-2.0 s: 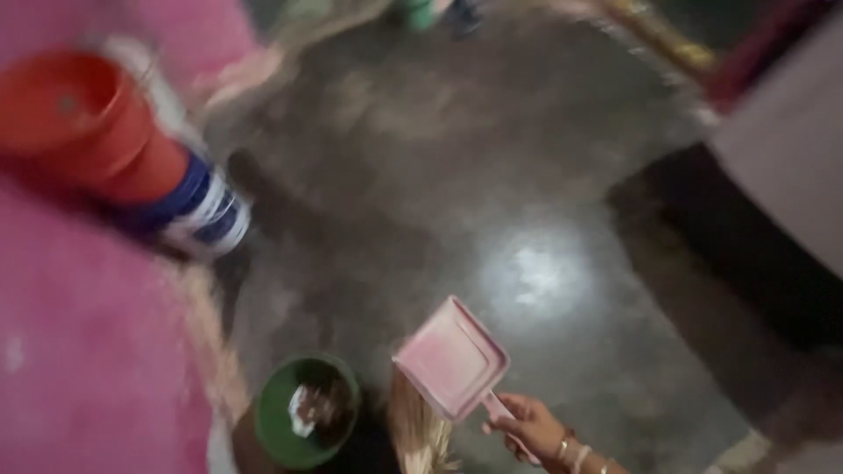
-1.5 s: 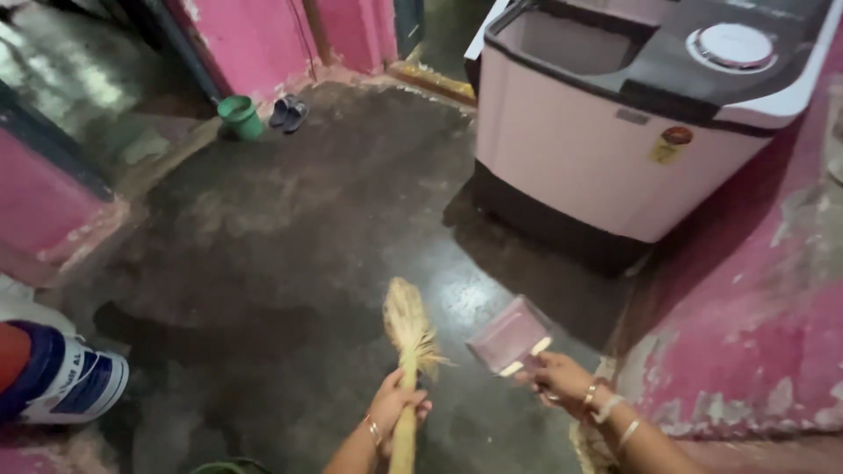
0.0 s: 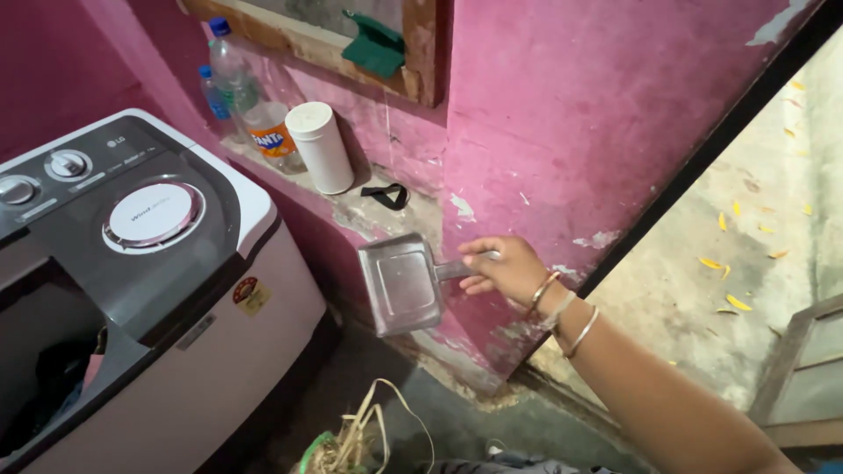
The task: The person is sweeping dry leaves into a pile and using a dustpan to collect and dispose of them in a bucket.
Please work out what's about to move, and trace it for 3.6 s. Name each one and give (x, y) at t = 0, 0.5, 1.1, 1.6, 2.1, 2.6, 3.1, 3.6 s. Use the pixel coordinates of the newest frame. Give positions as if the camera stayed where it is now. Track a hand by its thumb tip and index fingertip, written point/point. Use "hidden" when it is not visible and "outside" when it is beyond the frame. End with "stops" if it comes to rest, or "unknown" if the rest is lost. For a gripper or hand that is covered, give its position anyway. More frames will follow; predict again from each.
metal dustpan: (400, 283) (467, 344) outside outside (822, 399) (736, 276) (728, 294) (749, 258)
straw hand broom: hidden hidden (497, 426) (661, 430) (676, 369) (633, 261) (586, 282) (619, 316)
right hand: (467, 262)/(459, 255) (545, 321)/(530, 319) outside outside outside/(826, 471) (730, 321)/(725, 320) (728, 326)/(720, 330) (749, 297)/(744, 295)

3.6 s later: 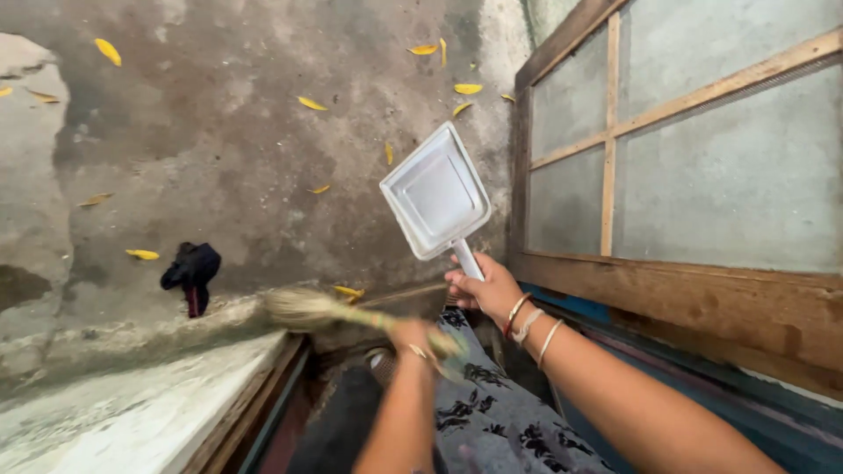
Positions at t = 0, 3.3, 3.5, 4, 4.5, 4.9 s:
metal dustpan: (436, 192) outside outside outside outside outside
straw hand broom: (356, 316) (351, 145) (361, 61) (442, 139) (494, 116) outside
dry yellow leaves: (415, 86) (415, 86) (431, 16) outside outside outside
left hand: (416, 318)/(386, 320) (404, 192)/(390, 186) (367, 106)/(368, 108) (345, 153)/(370, 155) (460, 128)/(461, 128) (455, 65)/(446, 45)
right hand: (457, 278)/(453, 261) outside outside outside unknown

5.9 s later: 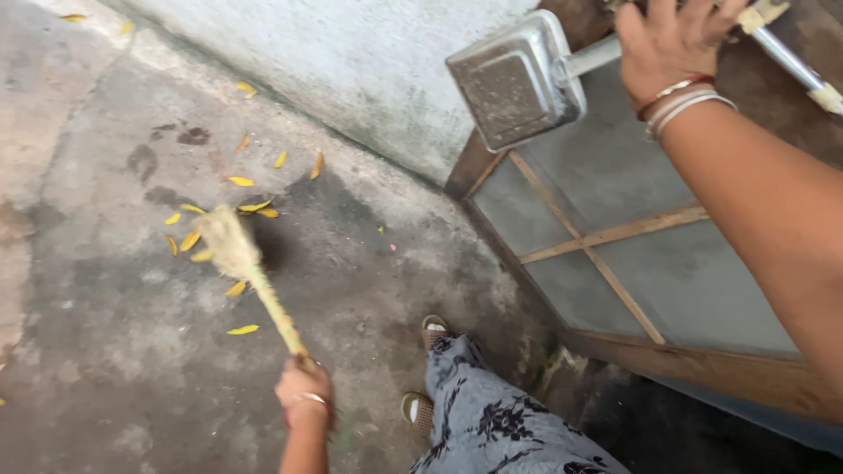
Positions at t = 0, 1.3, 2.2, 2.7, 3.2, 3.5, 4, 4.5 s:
metal dustpan: (516, 82) (440, 105) (262, 240) (311, 354) (359, 388) (413, 393) (488, 379) (491, 380)
straw hand broom: (261, 287) (283, 301) (129, 337) (198, 303) (302, 283) (434, 300) (539, 274) (530, 289)
wooden screen door: (672, 211) (595, 223) (516, 360) outside outside outside outside outside
dry yellow leaves: (221, 230) (195, 218) stops
left hand: (318, 367)/(301, 358) (239, 365)/(248, 356) (89, 400)/(91, 387) (142, 370)/(144, 351) (252, 349)/(258, 328) (392, 353)/(402, 335) (520, 299)/(521, 296) (494, 311)/(490, 315)
right hand: (651, 41)/(643, 37) (585, 83)/(580, 78) (332, 249)/(355, 250) (349, 389)/(368, 383) (374, 449)/(388, 450) (420, 438)/(416, 451) (444, 429)/(436, 435) (451, 429)/(444, 435)

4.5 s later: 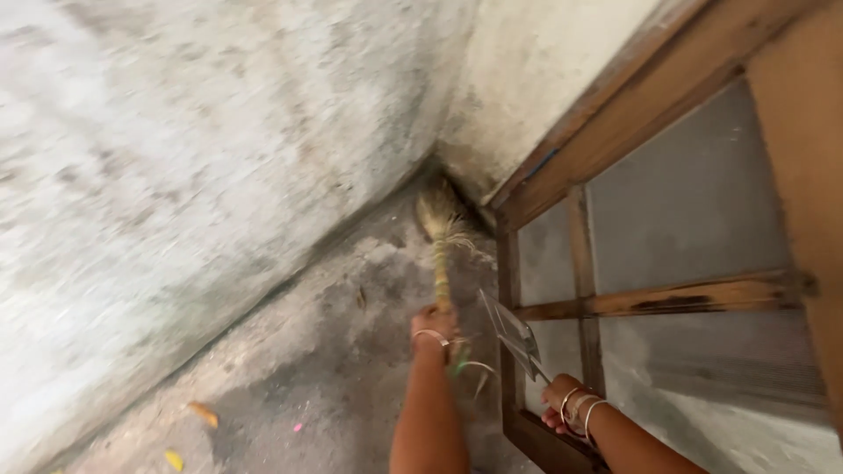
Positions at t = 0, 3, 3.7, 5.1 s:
straw hand broom: (441, 263) outside outside outside
dry yellow leaves: (188, 437) (188, 437) outside outside
left hand: (450, 311)/(451, 313) outside outside outside

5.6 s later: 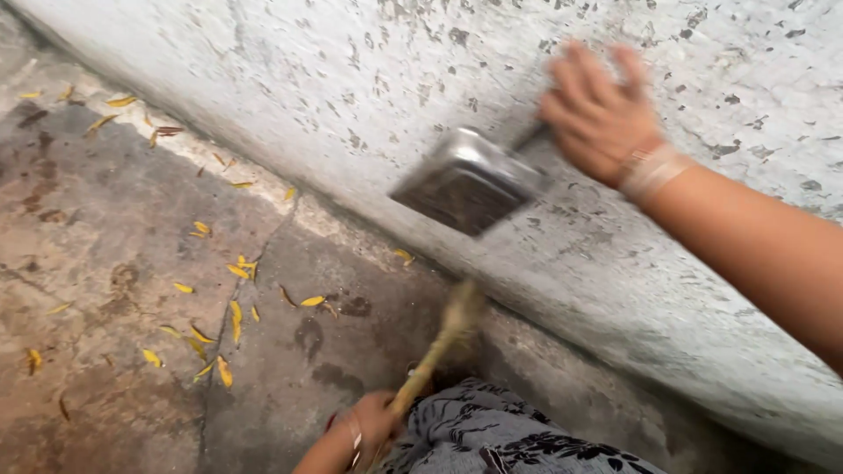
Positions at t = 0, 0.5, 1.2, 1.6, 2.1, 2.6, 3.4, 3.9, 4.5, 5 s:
metal dustpan: (468, 182) (426, 151) (417, 159) (423, 188) (332, 418) outside outside outside outside outside
straw hand broom: (431, 358) (356, 298) (364, 336) (256, 383) outside outside outside outside outside outside
dry yellow leaves: (224, 316) (224, 316) (224, 316) (192, 336) (195, 388) (198, 329) stops
left hand: (400, 416)/(401, 409) (344, 335)/(347, 339) (362, 422)/(351, 406) (309, 441)/(298, 431) outside outside outside outside outside outside
right hand: (556, 124)/(556, 106) (481, 80)/(477, 73) (480, 89)/(475, 82) (484, 130)/(484, 113) (376, 365)/(377, 334) outside outside outside outside outside

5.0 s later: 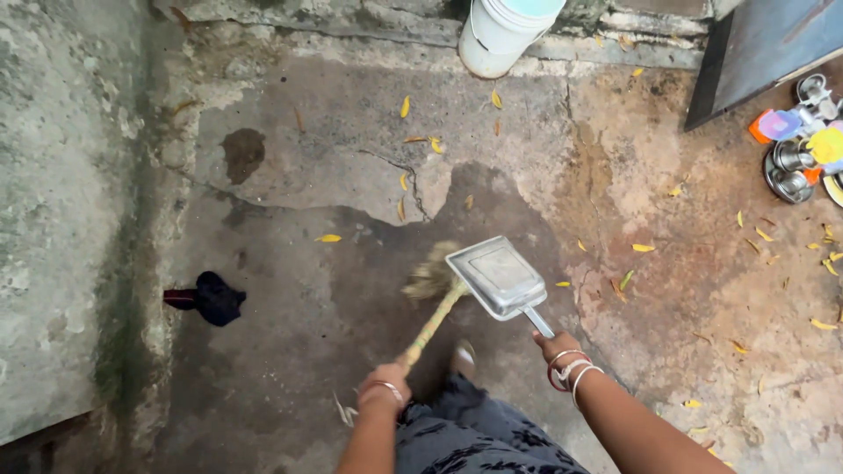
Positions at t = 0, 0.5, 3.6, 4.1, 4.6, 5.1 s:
metal dustpan: (497, 278) (457, 226) (467, 151) (492, 176) (522, 206) (553, 178)
straw hand broom: (439, 313) (245, 264) (333, 35) (401, 94) (300, 110) (478, 131)
left hand: (399, 387)/(400, 360) (292, 351)/(268, 335) (324, 71)/(326, 72) (320, 144)/(329, 128) (322, 162)/(311, 166) (411, 134)/(420, 120)
right hand: (534, 333)/(547, 347) (498, 269)/(511, 281) (486, 191)/(502, 201) (490, 228)/(499, 248) (503, 249)/(504, 268) (536, 222)/(534, 242)

